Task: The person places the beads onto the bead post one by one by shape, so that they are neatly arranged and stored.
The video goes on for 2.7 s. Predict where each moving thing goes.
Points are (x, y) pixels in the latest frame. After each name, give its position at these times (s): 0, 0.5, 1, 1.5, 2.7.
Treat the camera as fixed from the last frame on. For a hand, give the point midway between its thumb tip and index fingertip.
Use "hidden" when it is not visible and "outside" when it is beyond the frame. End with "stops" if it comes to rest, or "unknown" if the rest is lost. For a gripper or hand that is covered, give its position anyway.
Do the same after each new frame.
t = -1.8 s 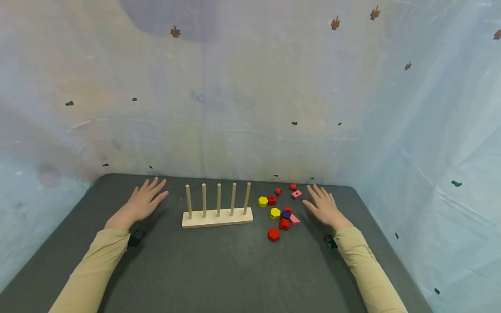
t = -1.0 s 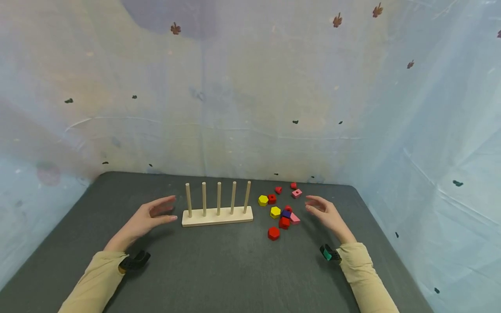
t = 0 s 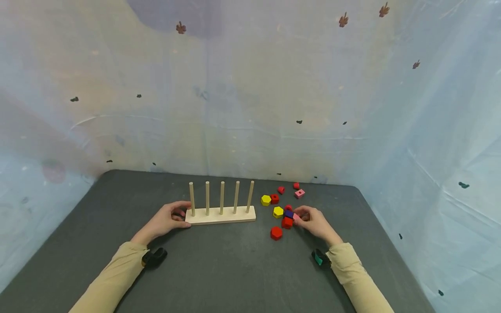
pink trapezoid bead: (296, 217) (298, 221) (298, 219) (300, 214) (218, 175)
left hand: (187, 215) (190, 214) (194, 213) stops
right hand: (291, 217) (295, 219) (293, 220) (298, 217) (215, 174)

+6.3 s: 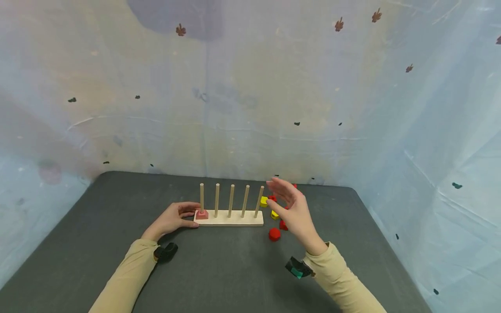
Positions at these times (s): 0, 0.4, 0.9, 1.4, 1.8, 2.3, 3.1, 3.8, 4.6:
pink trapezoid bead: (297, 195) (297, 195) (297, 195) (296, 195) (296, 197) (296, 198) (296, 180) (264, 161) (210, 175)
right hand: (265, 191) (293, 175) (294, 187) (291, 194) (292, 197) (293, 197) (291, 178) (262, 163) (206, 175)

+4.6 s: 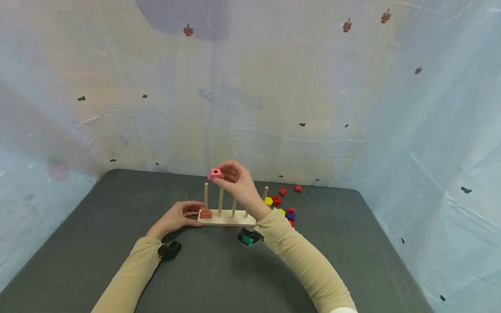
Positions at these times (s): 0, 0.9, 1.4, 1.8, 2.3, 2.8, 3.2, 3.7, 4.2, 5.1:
pink trapezoid bead: (215, 175) (207, 182) (206, 186) (207, 198) (206, 208) stops
right hand: (211, 175) (202, 181) (202, 184) (201, 197) (203, 208) (205, 210) (211, 209) (226, 212) (258, 208) (275, 229)

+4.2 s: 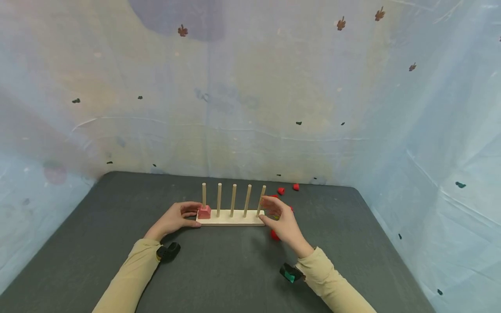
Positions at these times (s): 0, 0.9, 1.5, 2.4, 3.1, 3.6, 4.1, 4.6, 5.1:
red hexagonal bead: (275, 236) (275, 236) (276, 235) (279, 239) (276, 237) (259, 206) (237, 181) (219, 179) (217, 180)
right hand: (256, 208) (273, 228) (274, 234) (278, 239) (275, 237) (259, 208) (236, 182) (217, 180) (216, 181)

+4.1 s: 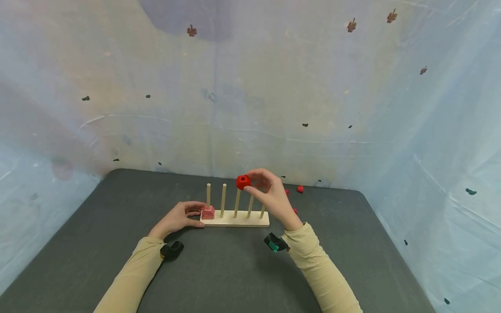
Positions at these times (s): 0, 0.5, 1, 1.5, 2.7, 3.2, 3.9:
red hexagonal bead: (243, 182) (225, 180) (223, 181) (225, 184) (223, 212) stops
right hand: (242, 183) (223, 181) (221, 182) (222, 185) (222, 212) (224, 212) (242, 219)

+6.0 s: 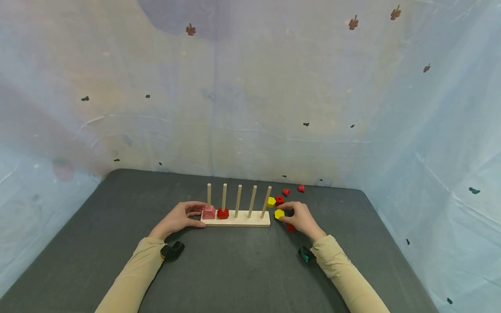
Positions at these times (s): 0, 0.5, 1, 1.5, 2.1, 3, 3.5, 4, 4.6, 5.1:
yellow hexagonal bead: (279, 214) (279, 216) (282, 206) (280, 176) (233, 181) (224, 190) (223, 203) (223, 207) stops
right hand: (275, 215) (274, 216) (279, 207) (278, 177) (229, 181) (222, 189) (221, 201) (222, 206) (236, 213) (268, 211)

